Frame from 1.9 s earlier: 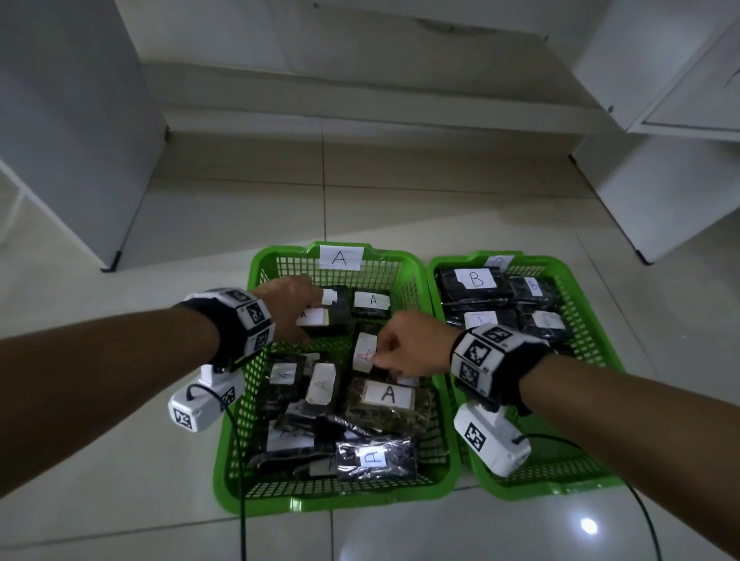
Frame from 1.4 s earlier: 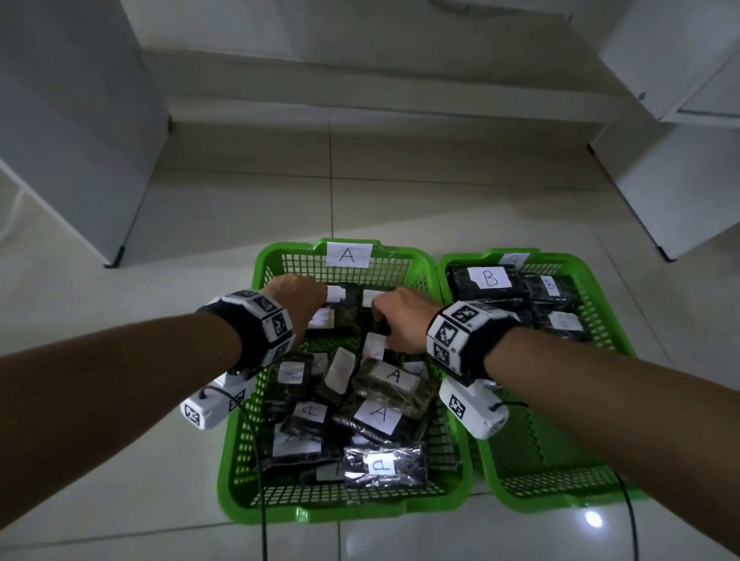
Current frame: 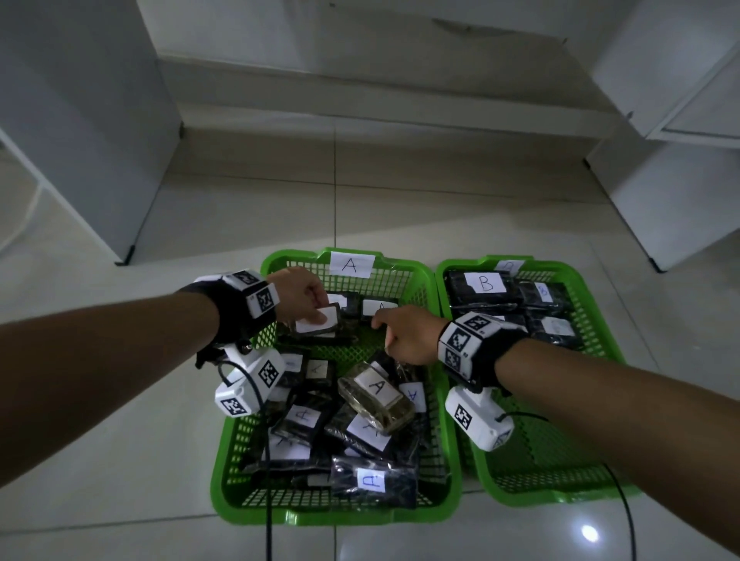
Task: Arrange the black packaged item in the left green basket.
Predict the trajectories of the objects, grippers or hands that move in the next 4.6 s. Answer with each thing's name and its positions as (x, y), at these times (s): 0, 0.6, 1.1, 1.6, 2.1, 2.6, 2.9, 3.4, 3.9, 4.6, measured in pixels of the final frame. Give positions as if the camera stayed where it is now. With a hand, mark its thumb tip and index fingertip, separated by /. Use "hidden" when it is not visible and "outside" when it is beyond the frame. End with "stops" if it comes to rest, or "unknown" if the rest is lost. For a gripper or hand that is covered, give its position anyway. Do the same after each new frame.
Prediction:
olive-brown wrapped package labelled A: (377, 394) (377, 394) (377, 394) (377, 394) (377, 394) (377, 394) (377, 394) (377, 394) (351, 364) (329, 295)
long black package with small blue A label: (413, 397) (413, 397) (413, 397) (413, 397) (413, 397) (413, 397) (413, 397) (413, 397) (416, 408) (411, 332)
small black packet with narrow A label: (291, 364) (291, 364) (311, 333) (327, 307) (366, 277) (393, 296) (379, 302) (380, 303) (385, 307) (385, 307)
black package with faint A label: (382, 356) (387, 309) (381, 332) stops
left hand: (328, 319)/(328, 306) (331, 343)/(302, 324) (302, 367)/(285, 344) (306, 295)/(314, 287) (346, 303)/(359, 256) (327, 319)/(335, 291) (321, 340)/(323, 313) (331, 354)/(353, 329) (322, 378)/(344, 339) (311, 312)/(311, 281)
right hand: (392, 351)/(376, 325) (388, 329)/(394, 310) (391, 342)/(391, 324) (386, 327)/(376, 304) (369, 312)/(368, 261) (403, 312)/(402, 301) (400, 298)/(391, 300) (401, 306)/(400, 308) (425, 377)/(390, 357) (404, 314)/(400, 299)

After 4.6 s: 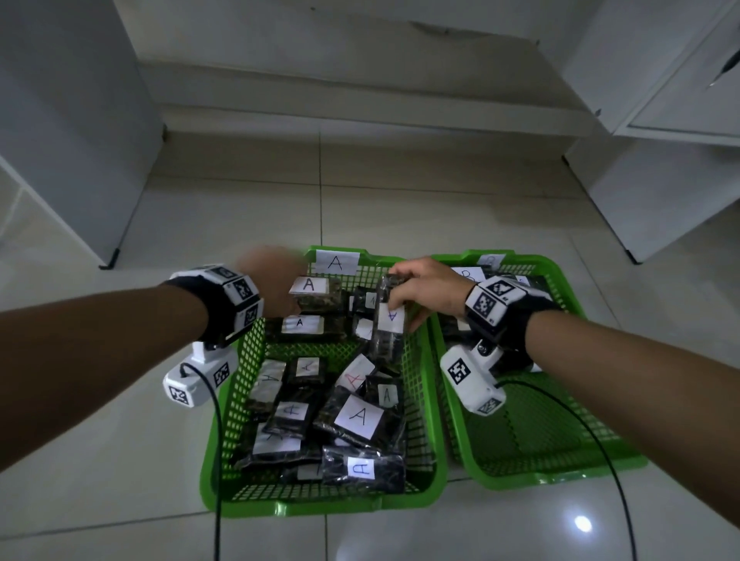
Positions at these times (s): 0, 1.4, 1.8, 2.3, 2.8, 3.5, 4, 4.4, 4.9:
olive-brown wrapped package labelled A: (314, 291) (299, 295) stops
black package with large A label: (358, 419) (361, 416) (348, 342) (326, 282) (334, 271) (370, 298) (380, 302) (350, 297) (350, 297)
long black package with small blue A label: (390, 320) (390, 379) (377, 390) stops
small black packet with narrow A label: (368, 301) (368, 301) (368, 301) (380, 283) (393, 266) (407, 266) (408, 267) (397, 264) (383, 293)
left hand: (298, 309)/(297, 279) (336, 427)/(353, 388) (322, 359)/(333, 319) (321, 299)/(310, 271) (333, 286)/(323, 267) (363, 313)/(346, 292) (374, 315)/(367, 298) (312, 284)/(309, 285) (296, 324)/(298, 321)
right hand: (388, 308)/(384, 294) (373, 356)/(373, 347) (394, 308)/(392, 314) (381, 301)/(376, 300) (403, 261)/(409, 269) (408, 260)/(414, 269) (415, 259)/(421, 267) (396, 277)/(411, 269) (389, 308)/(386, 286)

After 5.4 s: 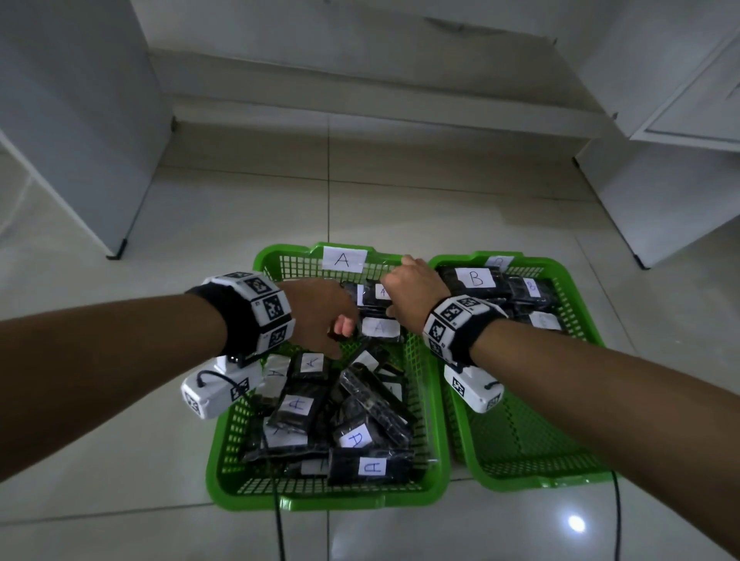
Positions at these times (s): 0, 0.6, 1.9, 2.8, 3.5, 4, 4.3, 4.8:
long black package with small blue A label: (376, 401) (363, 333) (305, 317) stops
black package with red A label: (365, 361) (365, 361) (351, 381) (381, 326) (363, 280) (303, 276) (300, 281) (313, 287)
small square black packet labelled A: (311, 364) (311, 364) (311, 364) hidden (280, 240) (265, 260) (266, 261) (346, 263)
left hand: (346, 360)/(352, 340) (330, 322)/(337, 322) (296, 328)/(303, 318) (299, 379)/(331, 378) (281, 244)/(280, 247) (271, 285)/(271, 235) (269, 292)/(272, 233) (338, 287)/(358, 225)
right hand: (395, 301)/(394, 298) (368, 345)/(371, 321) (357, 358)/(343, 354) (381, 345)/(374, 328) (360, 302)/(371, 277) (308, 288)/(316, 277) (323, 273)/(316, 268) (363, 266)/(365, 258)

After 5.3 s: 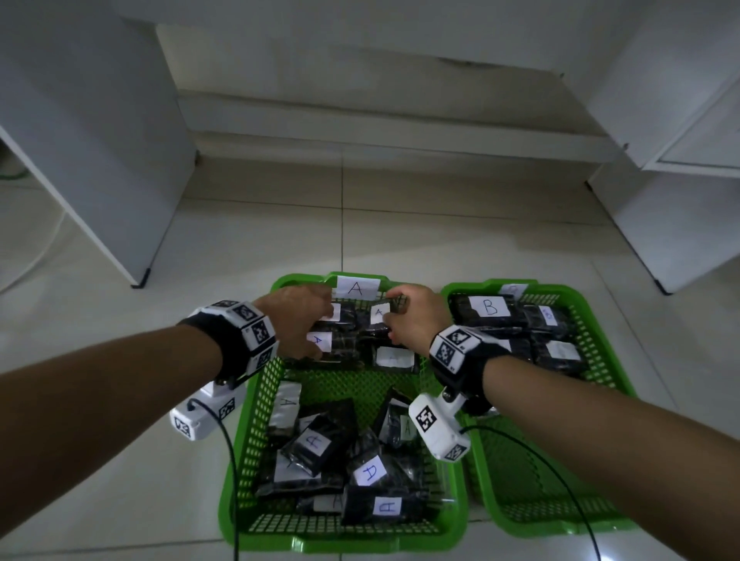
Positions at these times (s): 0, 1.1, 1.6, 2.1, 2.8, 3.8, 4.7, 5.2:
long black package with small blue A label: (325, 344) (326, 343) (328, 366) (328, 366) (328, 366) (328, 366) (336, 354) (335, 353)
small black packet with blue A label: (312, 444) (312, 444) (312, 453) (318, 413) (320, 322) hidden hidden hidden
small dark packet with thin A label: (405, 428) (405, 428) (402, 427) (391, 357) (406, 341) (345, 421) stops
slim black package with pale red A label: (388, 414) (388, 414) (388, 414) (388, 414) (388, 414) (390, 376) (396, 382) (385, 359)
left hand: (325, 358)/(330, 320) (324, 352)/(326, 317) (329, 454)/(341, 435) (335, 392)/(344, 383) (322, 300)/(339, 298) (327, 391)/(342, 409) (324, 371)/(332, 330) (324, 368)/(328, 339)
right hand: (385, 317)/(382, 299) (377, 329)/(383, 332) (408, 444)/(394, 413) (403, 363)/(378, 336) (399, 366)/(394, 328) (402, 369)/(385, 369) (382, 370)/(396, 358) (388, 386)/(399, 361)

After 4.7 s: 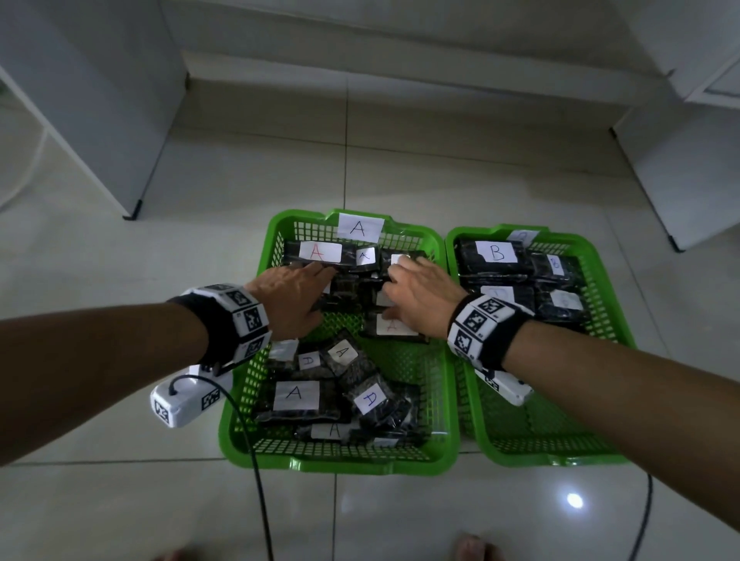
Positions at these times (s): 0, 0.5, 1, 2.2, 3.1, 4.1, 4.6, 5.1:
small black packet with blue A label: hidden hidden hidden (349, 283) (273, 309) (275, 306) (262, 297) (263, 300)
slim black package with pale red A label: (395, 325) (385, 301) (374, 300) (394, 312) stops
small packet covered by white A label: (283, 349) (283, 349) (283, 349) (283, 349) (290, 352) (356, 323) (302, 332) (300, 330)
left hand: (323, 310)/(332, 270) (323, 307)/(328, 278) (321, 304)/(328, 279) (324, 269)/(336, 272) (272, 294)/(273, 281) (278, 282)/(298, 277) (252, 283)/(268, 269) (255, 286)/(261, 270)
right hand: (382, 312)/(397, 301) (388, 326)/(400, 302) (387, 297)/(379, 287) (344, 341)/(363, 329) (297, 348)/(296, 323) (364, 314)/(352, 309) (325, 305)/(316, 319) (314, 312)/(311, 322)

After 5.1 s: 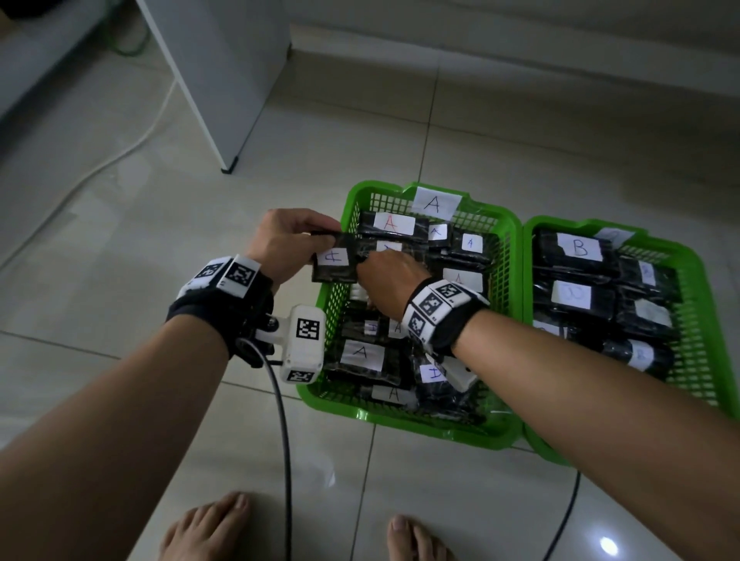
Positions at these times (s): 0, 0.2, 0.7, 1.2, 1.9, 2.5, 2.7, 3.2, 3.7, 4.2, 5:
small black packet with blue A label: (334, 258) (340, 252) (453, 272) (441, 309) (428, 308) stops
small dark packet with thin A label: (398, 330) (398, 330) (398, 330) (398, 330) (399, 341) (472, 290) (476, 311) (468, 315) stops
small packet covered by white A label: (361, 294) (381, 294) (381, 294) (381, 294) (381, 294) (381, 294) hidden hidden hidden hidden hidden
wide black package with large A label: (363, 357) (363, 357) (363, 357) (363, 357) (363, 357) (363, 357) (363, 357) (363, 357) (363, 357) (360, 359) (374, 297)
black packet with bold blue A label: (432, 374) (432, 374) (432, 374) (432, 374) (432, 374) (432, 374) (432, 374) (432, 374) (432, 374) (448, 373) (476, 289)
left hand: (329, 243)/(337, 230) (334, 238)/(333, 219) (392, 287)/(391, 295) (377, 316)/(403, 320) (390, 331)/(401, 322) (453, 270)/(463, 270) (410, 301)/(437, 308) (393, 310)/(420, 311) (396, 310)/(429, 316) (380, 363)/(378, 343) (384, 281)/(393, 274)
right hand: (379, 277)/(373, 287) (393, 283)/(389, 279) (462, 265)/(449, 242) (464, 301)/(460, 294) (453, 302)/(445, 306) (463, 320)/(474, 279) (474, 330)/(480, 301) (470, 304)/(460, 297) (466, 322)/(466, 310) (430, 385)/(448, 350) (467, 300)/(467, 272)

